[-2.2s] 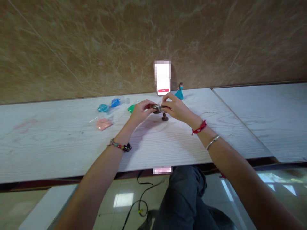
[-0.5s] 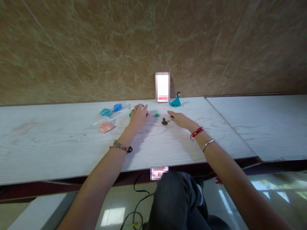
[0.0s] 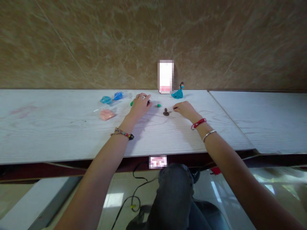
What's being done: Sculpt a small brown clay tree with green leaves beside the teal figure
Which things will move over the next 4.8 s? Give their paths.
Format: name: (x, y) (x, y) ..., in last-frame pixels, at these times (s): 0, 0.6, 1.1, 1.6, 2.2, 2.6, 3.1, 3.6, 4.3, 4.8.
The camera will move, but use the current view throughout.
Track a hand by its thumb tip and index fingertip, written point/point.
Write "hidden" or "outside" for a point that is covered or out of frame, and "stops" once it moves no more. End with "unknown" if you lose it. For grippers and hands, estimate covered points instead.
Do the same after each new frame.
brown clay roll: (175, 108) (181, 110) (182, 112) (185, 110) (183, 109) (183, 113) (188, 109) (178, 112) (178, 110) (176, 110)
left hand: (151, 103)/(151, 96) (152, 102)/(152, 95) (152, 102)/(152, 96) (149, 101)/(150, 96) (148, 99)/(149, 95) (150, 98)/(151, 95) (151, 99)/(152, 95) (151, 100)/(153, 99) (158, 102)/(160, 102) (155, 102)/(158, 102)
right hand: (174, 109)/(172, 109) (180, 113)/(175, 110) (181, 114)/(177, 111) (182, 111)/(178, 110) (181, 111)/(176, 109) (183, 113)/(177, 109) (184, 111)/(183, 111) (177, 113)/(174, 112) stops

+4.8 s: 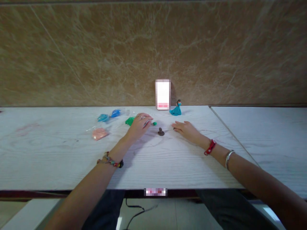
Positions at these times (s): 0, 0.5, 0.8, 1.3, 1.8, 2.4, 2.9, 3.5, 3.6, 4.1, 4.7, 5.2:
brown clay roll: (175, 129) hidden hidden hidden hidden (177, 130) (172, 137) (175, 132) (175, 133) (176, 139) (161, 123) (161, 124)
left hand: (151, 122)/(154, 121) (152, 123)/(155, 123) (153, 124)/(155, 124) (152, 123)/(155, 123) (152, 123)/(154, 123) (151, 123)/(154, 123) (151, 123)/(154, 123) (151, 123)/(154, 123) (152, 123)/(154, 123) (152, 123)/(155, 123) (160, 131)/(160, 129) (161, 131)/(161, 130)
right hand: (176, 131)/(171, 130) (175, 134)/(167, 132) (176, 134)/(169, 130) (177, 138)/(169, 132) (176, 143)/(168, 133) (177, 140)/(169, 131) (176, 142)/(168, 133) (176, 142)/(167, 133) (176, 141)/(167, 133) (177, 140)/(173, 137) (161, 125)/(161, 125) (162, 125)/(161, 125)

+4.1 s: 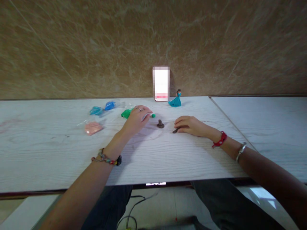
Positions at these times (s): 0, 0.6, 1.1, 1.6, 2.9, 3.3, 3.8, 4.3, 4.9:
brown clay roll: (176, 131) (160, 114) (160, 116) stops
left hand: (149, 114)/(153, 114) (158, 123)/(158, 121) (160, 123)/(159, 121) (159, 122)/(159, 121) (157, 118)/(157, 118) stops
right hand: (177, 132)/(173, 128) (160, 117)/(159, 116) (161, 117)/(160, 116) (160, 118)/(159, 116) (162, 118)/(161, 117) (162, 118)/(162, 116) (161, 118)/(161, 116) (162, 120)/(160, 120) (160, 121)/(159, 117)

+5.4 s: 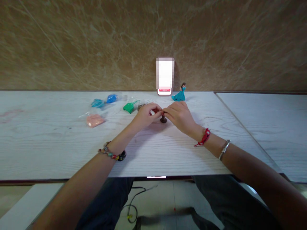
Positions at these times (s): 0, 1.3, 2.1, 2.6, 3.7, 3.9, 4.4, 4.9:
brown clay roll: (163, 112) (168, 107) (171, 117) (173, 112) (174, 111) (177, 110) hidden hidden
left hand: (162, 112)/(162, 114) (165, 111)/(160, 110) (160, 105)/(162, 103) (162, 110)/(161, 108) (162, 112)/(163, 110) (162, 111)/(165, 113) (166, 129)/(169, 130) (155, 117)/(158, 115)
right hand: (163, 113)/(163, 114) (171, 105)/(177, 105) (170, 119)/(167, 120) (171, 110)/(175, 111) (172, 108)/(171, 110) (175, 112)/(173, 113) (175, 122)/(170, 118) (176, 124)/(169, 118)

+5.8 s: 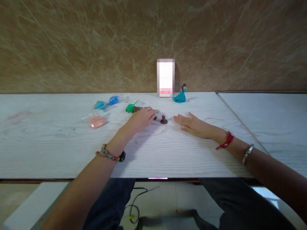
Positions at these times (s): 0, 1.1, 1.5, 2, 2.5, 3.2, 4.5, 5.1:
brown clay roll: hidden hidden hidden (184, 117) (167, 108) (165, 113) stops
left hand: (155, 115)/(158, 112) (155, 115)/(159, 114) (155, 116)/(158, 115) (155, 115)/(158, 114) (164, 118)/(163, 115) (163, 117)/(162, 116) (164, 116)/(163, 117) (155, 116)/(155, 113)
right hand: (181, 124)/(173, 117) (179, 127)/(171, 119) (178, 124)/(172, 118) (180, 121)/(178, 118) (167, 109)/(170, 105) (164, 114)/(167, 112) (165, 116)/(165, 110) (171, 109)/(172, 104)

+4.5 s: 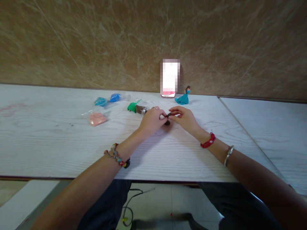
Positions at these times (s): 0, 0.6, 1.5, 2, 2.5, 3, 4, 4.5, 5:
small brown clay piece: hidden (158, 119) (163, 114) (166, 111) (165, 112) (165, 112) (175, 117) (180, 119) (179, 119)
left hand: (167, 118)/(166, 119) (158, 117)/(158, 114) (158, 115)/(163, 113) (166, 121)/(166, 118) (166, 120)/(167, 119) (166, 120)/(165, 117) (157, 112)/(158, 113) (155, 109)/(158, 109) (156, 111)/(158, 111)
right hand: (169, 118)/(169, 112) (175, 111)/(176, 106) (177, 111)/(174, 107) (170, 118)/(166, 113) (168, 117)/(165, 118) (175, 116)/(168, 108) (183, 121)/(178, 119) (183, 125)/(178, 118) (182, 126)/(177, 117)

